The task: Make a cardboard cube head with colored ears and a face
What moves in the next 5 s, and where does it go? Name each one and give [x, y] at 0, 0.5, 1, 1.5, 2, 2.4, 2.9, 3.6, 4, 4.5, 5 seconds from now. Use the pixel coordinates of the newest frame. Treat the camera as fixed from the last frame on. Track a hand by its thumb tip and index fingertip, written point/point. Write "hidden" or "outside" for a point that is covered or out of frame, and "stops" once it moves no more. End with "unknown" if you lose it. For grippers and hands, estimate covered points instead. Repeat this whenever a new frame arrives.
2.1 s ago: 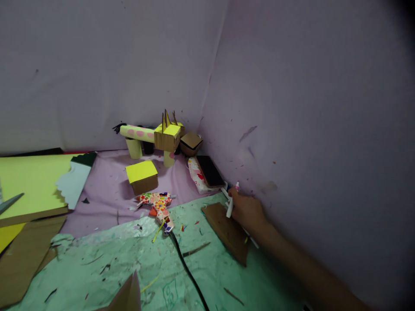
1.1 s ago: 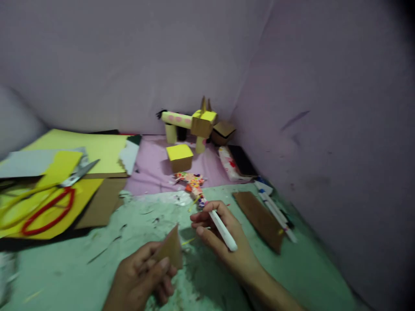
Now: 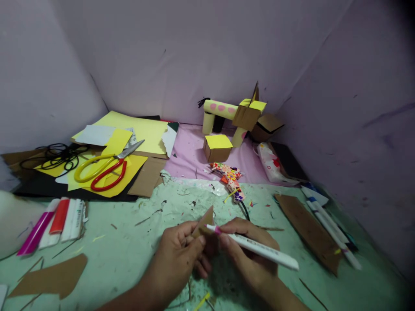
white marker with pink collar: [254, 247] [250, 245] [248, 243] [254, 235] [253, 238] [256, 236] [256, 230] [239, 229] [235, 233] [260, 221] [250, 225]
brown cardboard piece with two pointed ears: [206, 230] [206, 229] [206, 228] [205, 229] [205, 229] [206, 228] [207, 229] [204, 223] [204, 230] [205, 241] [205, 242]
left hand: [214, 237]/[211, 243] [214, 236]/[214, 239] [214, 236]/[214, 238] [213, 239]/[214, 232] [211, 235]/[214, 230] [215, 238]/[214, 234] [214, 238]/[213, 239] [215, 234]/[207, 234] [210, 233]/[208, 238] [206, 242]/[203, 242] [208, 243]/[208, 239]
right hand: [220, 235]/[216, 235] [221, 230]/[215, 229] [220, 228]/[213, 227] [225, 218]/[220, 219] [224, 222]/[218, 223] [227, 218]/[222, 219] [228, 215]/[223, 217] [212, 227]/[214, 209] [206, 236]/[211, 219] [241, 207]/[228, 209] [229, 218]/[228, 225]

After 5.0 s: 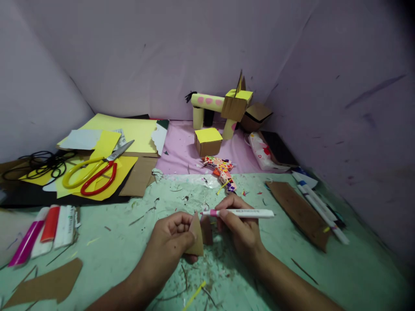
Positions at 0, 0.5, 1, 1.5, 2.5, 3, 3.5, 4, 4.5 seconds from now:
white marker with pink collar: [240, 213] [237, 214] [240, 216] [239, 213] [240, 213] [238, 213] [252, 217] [238, 212] [243, 213]
right hand: [219, 209]/[219, 216] [217, 206]/[216, 217] [219, 208]/[219, 218] [220, 208]/[219, 217] [221, 205]/[220, 213] [220, 208]/[218, 216] [231, 208]/[226, 215] [226, 207]/[221, 215] [228, 211]/[227, 216]

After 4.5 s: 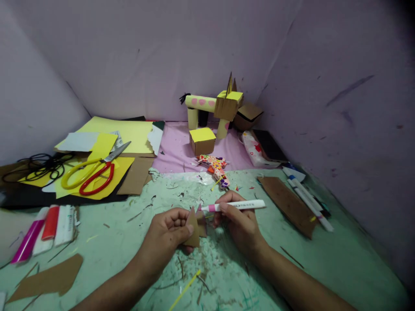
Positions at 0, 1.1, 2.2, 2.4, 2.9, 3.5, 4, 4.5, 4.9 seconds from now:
white marker with pink collar: [233, 206] [231, 213] [231, 214] [233, 212] [232, 214] [230, 217] [229, 218] [228, 218] [231, 206]
right hand: [219, 204]/[219, 209] [215, 210]/[215, 219] [213, 212]/[215, 221] [217, 212]/[218, 218] [217, 211]/[217, 218] [213, 218]/[216, 224] [212, 223]/[215, 228] [212, 221]/[214, 225] [224, 201]/[218, 210]

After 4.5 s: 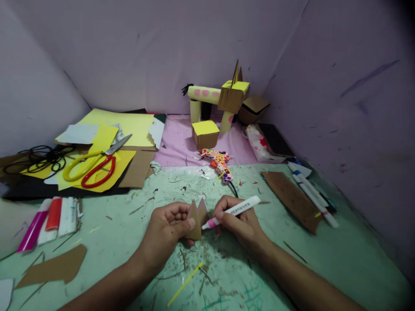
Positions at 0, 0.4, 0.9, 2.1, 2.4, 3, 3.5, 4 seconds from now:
white marker with pink collar: [231, 213] [235, 200] [238, 207] [236, 220] [238, 218] [236, 217] [236, 221] [238, 213]
right hand: [215, 214]/[217, 219] [228, 195]/[221, 204] [226, 205]/[221, 212] [216, 225]/[214, 227] [220, 223]/[216, 226] [217, 221]/[216, 224] [216, 227]/[216, 229] [217, 212]/[216, 214]

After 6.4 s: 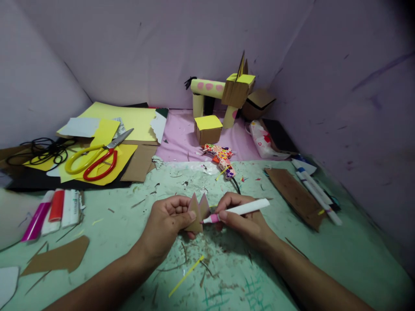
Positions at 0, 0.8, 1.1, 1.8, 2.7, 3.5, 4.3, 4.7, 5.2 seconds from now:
white marker with pink collar: [237, 212] [245, 211] [247, 204] [244, 212] [245, 211] [245, 212] [242, 214] [246, 215] [245, 219]
left hand: [202, 212]/[199, 209] [202, 213]/[200, 209] [205, 216]/[201, 214] [208, 215]/[203, 214] [207, 217]/[203, 216] [206, 218]/[204, 216] [207, 217]/[204, 213] stops
right hand: [216, 215]/[218, 217] [224, 214]/[225, 218] [223, 201]/[224, 201] [218, 212]/[214, 206] [220, 212]/[215, 209] [222, 215]/[215, 212] [220, 216]/[213, 215] [224, 218]/[217, 219] [221, 225]/[216, 229]

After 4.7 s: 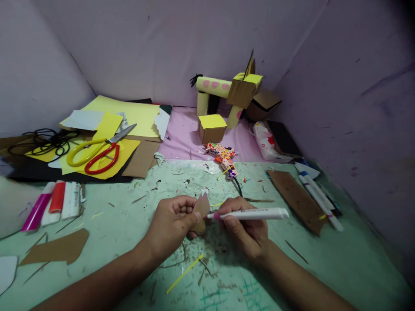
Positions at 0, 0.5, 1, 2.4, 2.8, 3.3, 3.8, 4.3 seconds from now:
white marker with pink collar: [248, 215] [247, 219] [247, 217] [242, 220] [237, 219] [240, 209] [238, 212] [237, 212]
right hand: [226, 218]/[218, 218] [222, 225]/[217, 228] [224, 220]/[218, 224] [220, 228]/[216, 235] [216, 228]/[213, 233] [222, 214]/[217, 216] [220, 217]/[215, 223] [218, 219]/[216, 226]

